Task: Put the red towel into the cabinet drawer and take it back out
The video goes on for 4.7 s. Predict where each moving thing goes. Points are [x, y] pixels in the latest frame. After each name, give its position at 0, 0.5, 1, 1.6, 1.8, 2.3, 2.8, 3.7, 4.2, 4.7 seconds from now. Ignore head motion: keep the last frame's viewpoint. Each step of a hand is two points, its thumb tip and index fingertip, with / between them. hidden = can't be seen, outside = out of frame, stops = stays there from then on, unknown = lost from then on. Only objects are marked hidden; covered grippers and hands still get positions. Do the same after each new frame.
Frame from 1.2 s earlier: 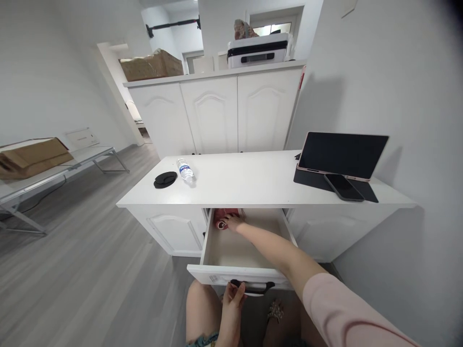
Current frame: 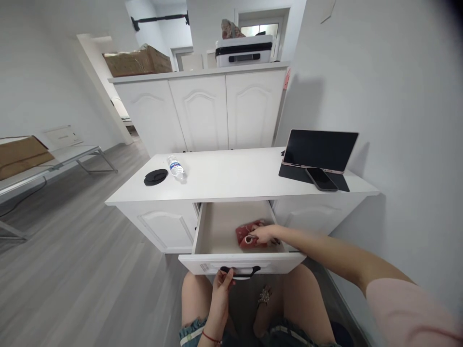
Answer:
red towel with white lettering: [250, 234] [231, 245] [222, 231] [272, 216] [268, 237] [213, 238] [212, 236] [273, 244] [254, 254] hidden
white drawer with black handle: [241, 265] [240, 266] [239, 262] [238, 241] stops
left hand: [233, 269]/[227, 277] [233, 269]/[228, 277] [232, 265]/[228, 273] [232, 245]/[227, 252] [232, 243]/[228, 249] [230, 237]/[231, 232] [228, 244]/[226, 236] [232, 249]/[227, 251] [233, 249]/[228, 252] [205, 271]/[199, 270]
right hand: [257, 245]/[248, 240] [242, 259]/[234, 258] [225, 237]/[223, 237] [286, 223]/[276, 216] [276, 249]/[265, 243] [217, 247]/[204, 239] [217, 251]/[210, 247] [271, 258]/[266, 244] [247, 248]/[249, 247] unknown

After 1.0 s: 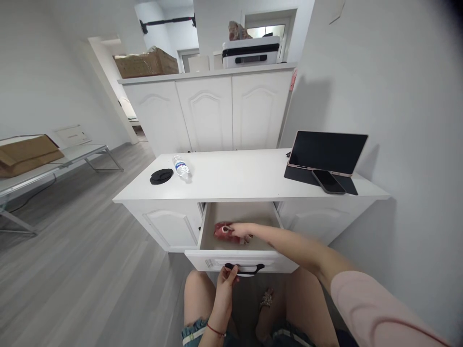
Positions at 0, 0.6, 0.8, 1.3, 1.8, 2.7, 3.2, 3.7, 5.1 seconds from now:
red towel with white lettering: [226, 231] [278, 217] [273, 239] [218, 238] [216, 235] [278, 246] [258, 255] hidden hidden
white drawer with black handle: [244, 262] [242, 241] [242, 242] [243, 240] [244, 240] [242, 241] [242, 240] [243, 240] [241, 231]
left hand: [236, 265]/[232, 273] [237, 245]/[231, 252] [237, 244]/[232, 250] [235, 238]/[236, 233] [232, 244]/[231, 236] [236, 249]/[232, 251] [237, 249]/[232, 252] [209, 270]/[203, 269] [244, 232]/[239, 236]
right hand: [229, 237]/[227, 237] [293, 225]/[282, 217] [282, 251]/[270, 244] [222, 247]/[209, 239] [221, 251]/[214, 247] [276, 260]/[270, 246] [251, 249]/[253, 248] unknown

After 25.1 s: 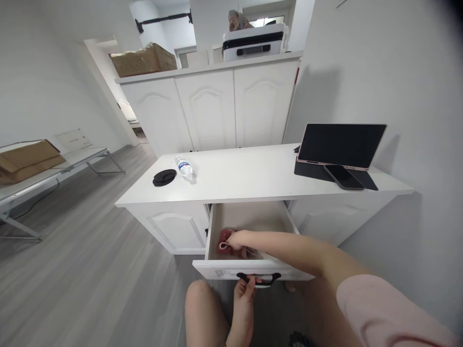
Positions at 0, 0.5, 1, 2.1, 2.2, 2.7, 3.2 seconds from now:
red towel with white lettering: [229, 241] [251, 219] [313, 205] [215, 243] [232, 243] [289, 250] [280, 258]
white drawer with black handle: [257, 272] [257, 266] [255, 249] [256, 245] stops
left hand: [253, 276]/[256, 280] [253, 271]/[255, 274] [251, 253]/[252, 257] unknown
right hand: [232, 250]/[230, 247] [245, 220]/[246, 220] [329, 207]/[322, 207] [216, 258]/[205, 255] [232, 259]/[218, 254] [287, 263]/[273, 249] [272, 260]/[273, 250]

